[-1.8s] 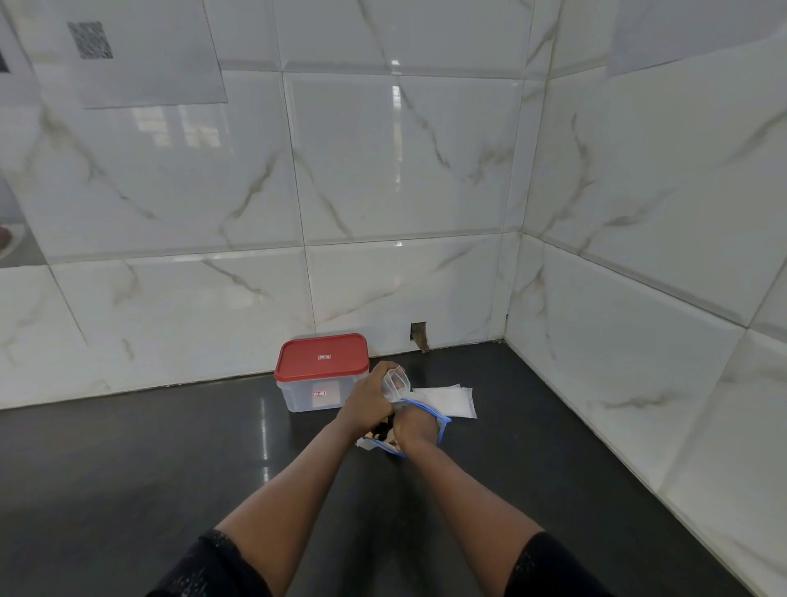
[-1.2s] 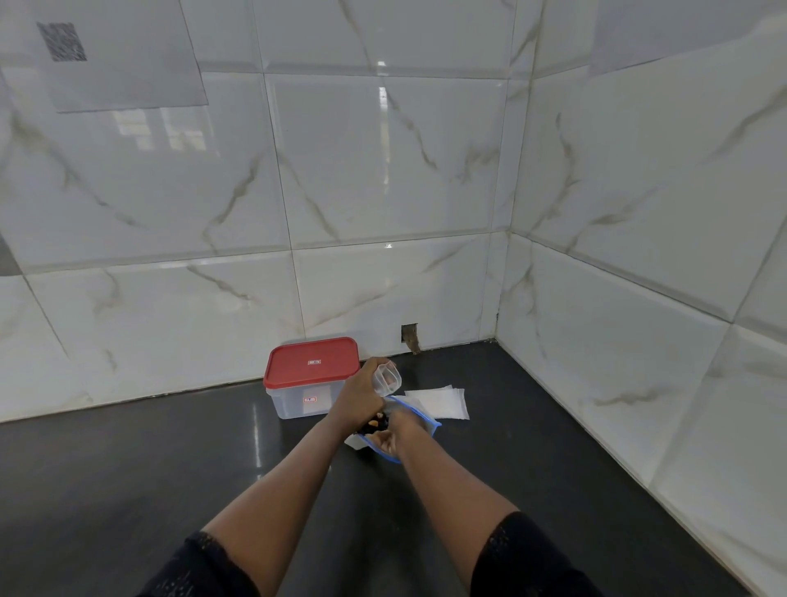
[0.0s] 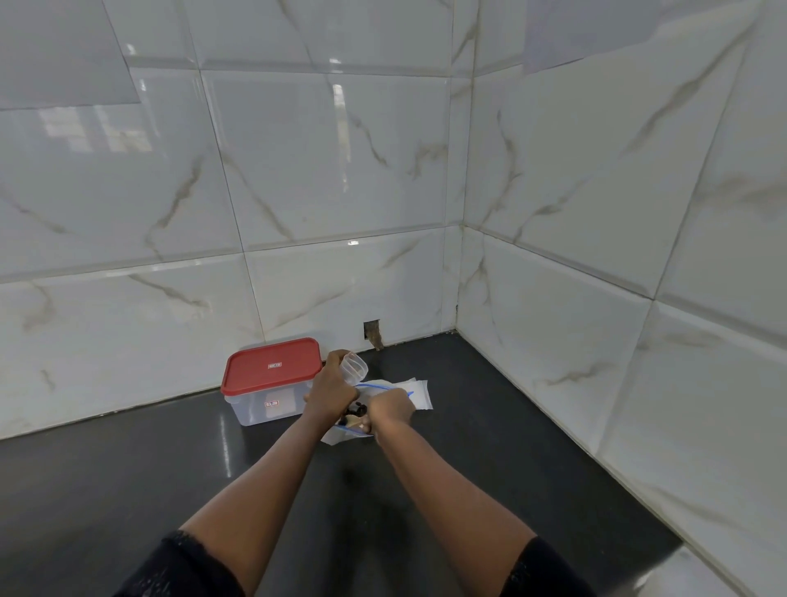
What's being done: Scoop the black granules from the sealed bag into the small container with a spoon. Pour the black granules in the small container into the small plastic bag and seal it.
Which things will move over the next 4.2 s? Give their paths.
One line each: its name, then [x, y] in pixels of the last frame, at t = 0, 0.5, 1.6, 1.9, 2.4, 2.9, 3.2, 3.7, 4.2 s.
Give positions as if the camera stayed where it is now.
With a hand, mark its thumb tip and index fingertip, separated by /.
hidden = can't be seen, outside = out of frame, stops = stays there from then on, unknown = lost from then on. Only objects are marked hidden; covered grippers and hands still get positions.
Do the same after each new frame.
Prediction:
large clear bag with blue zipper: [359, 414] [380, 410] [380, 412] [380, 411] [363, 431] [375, 448] stops
wooden spoon: [360, 423] [406, 407] [373, 357] [392, 360] [371, 420] [399, 469] stops
small clear zip bag: [353, 368] [358, 371] [354, 377] [355, 375] [356, 389] [377, 366] [395, 372] [400, 368] [435, 363]
left hand: [356, 393]/[348, 356] [369, 396]/[356, 362] [370, 395]/[354, 365] [370, 396]/[356, 366] [373, 415]/[363, 380] [371, 342]/[388, 354] [387, 342]/[396, 342] [389, 346]/[393, 348] [429, 344]/[432, 345]
right hand: [381, 406]/[369, 403] [451, 395]/[437, 393] [399, 352]/[382, 339] [419, 339]/[415, 349] [390, 412]/[392, 407] [374, 375]/[388, 373] [417, 356]/[413, 360] [434, 364]/[423, 358] [451, 349]/[444, 350]

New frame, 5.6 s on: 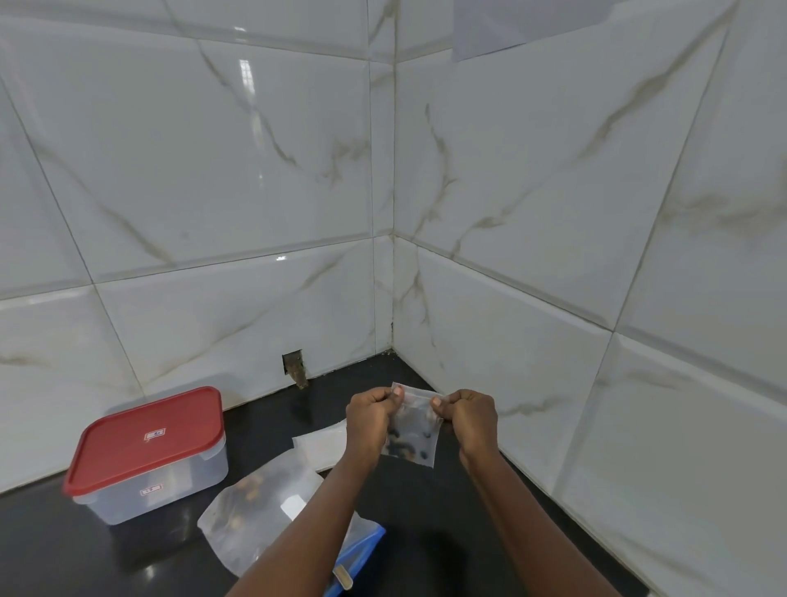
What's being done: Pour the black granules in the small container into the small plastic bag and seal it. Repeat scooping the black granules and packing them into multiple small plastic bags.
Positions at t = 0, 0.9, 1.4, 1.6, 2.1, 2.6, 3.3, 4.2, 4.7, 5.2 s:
small clear zip bag: [413, 426] [428, 457] stops
small clear zip bag: hidden hidden [347, 440] [339, 442] [355, 392] [342, 389] [315, 426] [327, 421] [321, 432] [317, 433]
left hand: [399, 388]/[408, 399] [414, 426]/[413, 434] [329, 420]/[331, 407] [312, 424]/[315, 412] [357, 376]/[355, 394] [344, 353]/[347, 366] [309, 390]/[314, 407] [335, 450]/[327, 388] [347, 454]/[323, 396] [345, 450]/[327, 407]
right hand: [433, 405]/[439, 410] [448, 447]/[445, 449] [355, 443]/[372, 445] [367, 444]/[370, 444] [363, 398]/[368, 399] [336, 374]/[346, 368] [334, 390]/[331, 395] [340, 415]/[327, 391] [322, 433]/[321, 410] [336, 419]/[328, 414]

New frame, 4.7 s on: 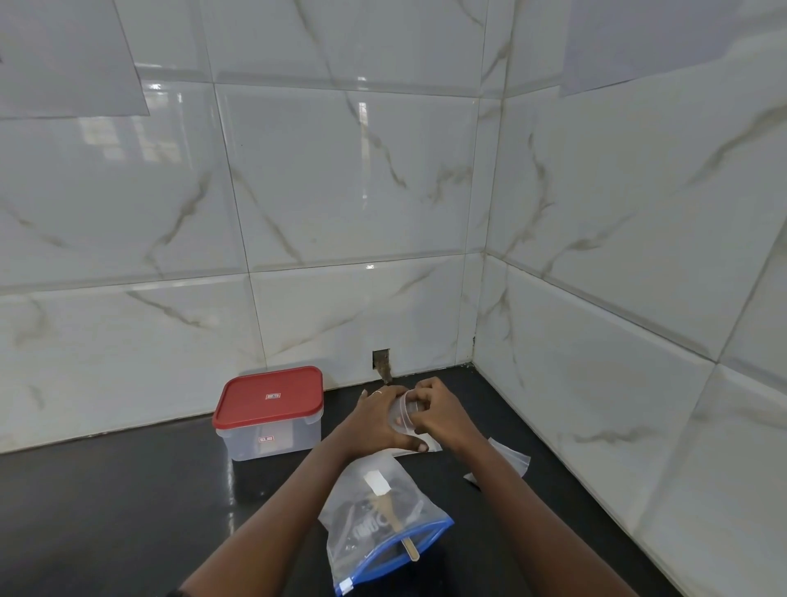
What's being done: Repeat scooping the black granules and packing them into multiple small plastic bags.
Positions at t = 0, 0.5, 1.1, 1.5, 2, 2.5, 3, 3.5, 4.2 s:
large clear bag with blue zipper: [378, 515] [378, 515] [372, 511] [367, 524] [359, 486] [353, 466] [342, 463] [348, 450] [349, 467]
wooden spoon: [397, 527] [397, 527] [397, 527] [397, 527] [381, 499] [366, 473] [352, 448] [352, 443] [350, 463]
small clear zip bag: [405, 416] [401, 415] [430, 484] [410, 492] [399, 459] [362, 410] [346, 417] [338, 404] [352, 414]
left hand: [426, 439]/[409, 386] [425, 434]/[411, 396] [436, 516]/[433, 459] [405, 533]/[414, 461] [398, 468]/[403, 434] [363, 433]/[366, 398] [349, 442]/[351, 408] [351, 429]/[346, 392] [363, 438]/[361, 401]
right hand: [405, 417]/[405, 398] [418, 407]/[411, 401] [470, 488]/[468, 492] [426, 521]/[430, 520] [399, 503]/[406, 490] [366, 482]/[372, 468] [357, 444]/[354, 450] [364, 445]/[361, 438] [363, 452]/[358, 444]

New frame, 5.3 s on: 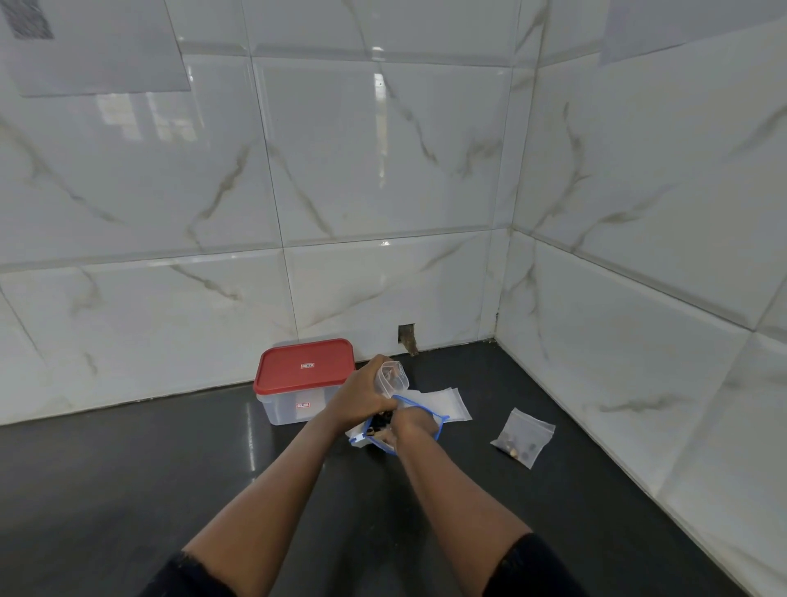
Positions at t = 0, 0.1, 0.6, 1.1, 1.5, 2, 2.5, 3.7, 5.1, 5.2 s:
large clear bag with blue zipper: [386, 427] [386, 425] [380, 419] [377, 417] [384, 414] [393, 422] [402, 428] [414, 417] [394, 412] [392, 411]
wooden spoon: [385, 433] [382, 431] [375, 422] [371, 419] [381, 420] [391, 434] [402, 436] [421, 363] [397, 402] [396, 401]
small clear zip bag: [391, 378] [388, 376] [382, 369] [377, 370] [384, 368] [391, 378] [398, 382] [391, 379] [391, 371] [391, 369]
left hand: [398, 403]/[398, 370] [398, 401]/[396, 368] [393, 394]/[389, 362] [387, 393]/[384, 359] [391, 387]/[388, 355] [403, 397]/[395, 365] [409, 403]/[402, 370] [412, 399]/[400, 365] [404, 388]/[399, 360] [404, 385]/[399, 357]
right hand: [392, 406]/[392, 414] [381, 402]/[387, 414] [399, 405]/[394, 409] [385, 398]/[382, 403] [410, 402]/[403, 403] [419, 415]/[420, 411] [430, 421]/[433, 418] [450, 353]/[444, 348] [402, 402]/[395, 398] [403, 397]/[395, 399]

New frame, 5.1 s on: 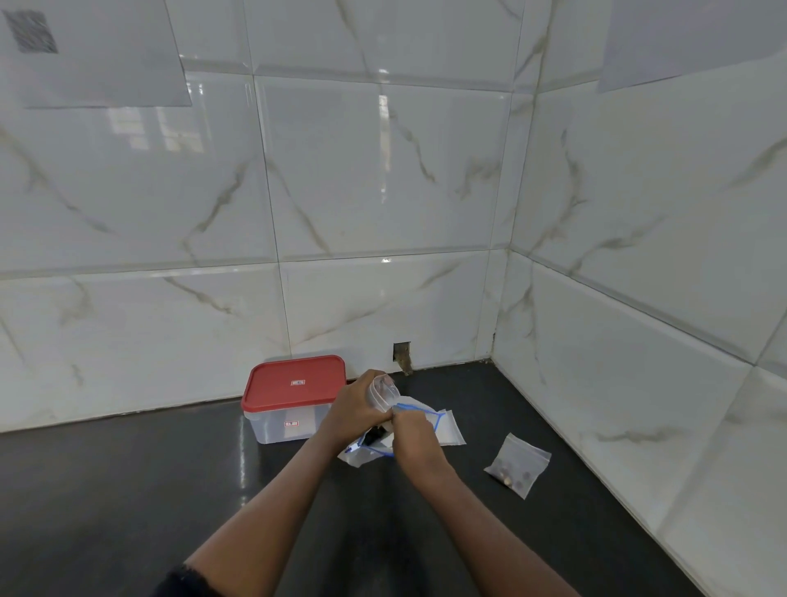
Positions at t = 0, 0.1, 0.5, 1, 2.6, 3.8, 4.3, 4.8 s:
large clear bag with blue zipper: [384, 436] [382, 435] [379, 434] [378, 434] [401, 431] [387, 421] [384, 432] [379, 435]
wooden spoon: [387, 426] [386, 424] hidden hidden [434, 384] [390, 416] [376, 429] [372, 437]
small clear zip bag: [382, 393] [382, 391] [387, 388] [381, 386] [376, 393] [368, 400] stops
left hand: [395, 411]/[391, 381] [395, 408]/[391, 379] [397, 405]/[393, 375] [391, 403]/[388, 372] [397, 407]/[378, 377] [384, 426]/[376, 388] [384, 420]/[378, 384] [374, 424]/[374, 386]
right hand: [393, 426]/[386, 421] [393, 421]/[386, 422] [403, 417]/[401, 417] [396, 420]/[399, 422] [466, 371]/[463, 368] [414, 412]/[397, 388] [391, 424]/[386, 420] [392, 426]/[389, 426]

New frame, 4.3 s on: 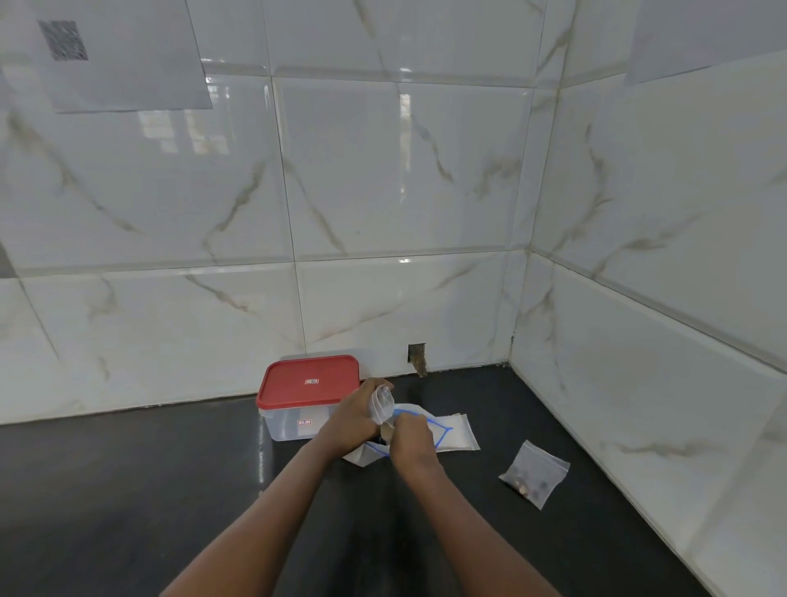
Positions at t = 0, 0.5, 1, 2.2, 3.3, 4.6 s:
large clear bag with blue zipper: [395, 434] [390, 437] [388, 438] [402, 427] [410, 433] [382, 445]
wooden spoon: [387, 431] [383, 438] [380, 443] [430, 421] [406, 387] [377, 452]
small clear zip bag: [381, 405] [379, 405] [375, 405] [383, 392] [383, 402] [365, 407]
left hand: [395, 422]/[390, 385] [385, 426]/[386, 388] [380, 430]/[383, 390] [391, 413]/[388, 377] [402, 421]/[385, 381] [380, 422]/[375, 395]
right hand: [402, 426]/[397, 422] [403, 429]/[401, 428] [386, 428]/[388, 427] [462, 406]/[462, 402] [433, 374]/[420, 362] [404, 436]/[396, 432]

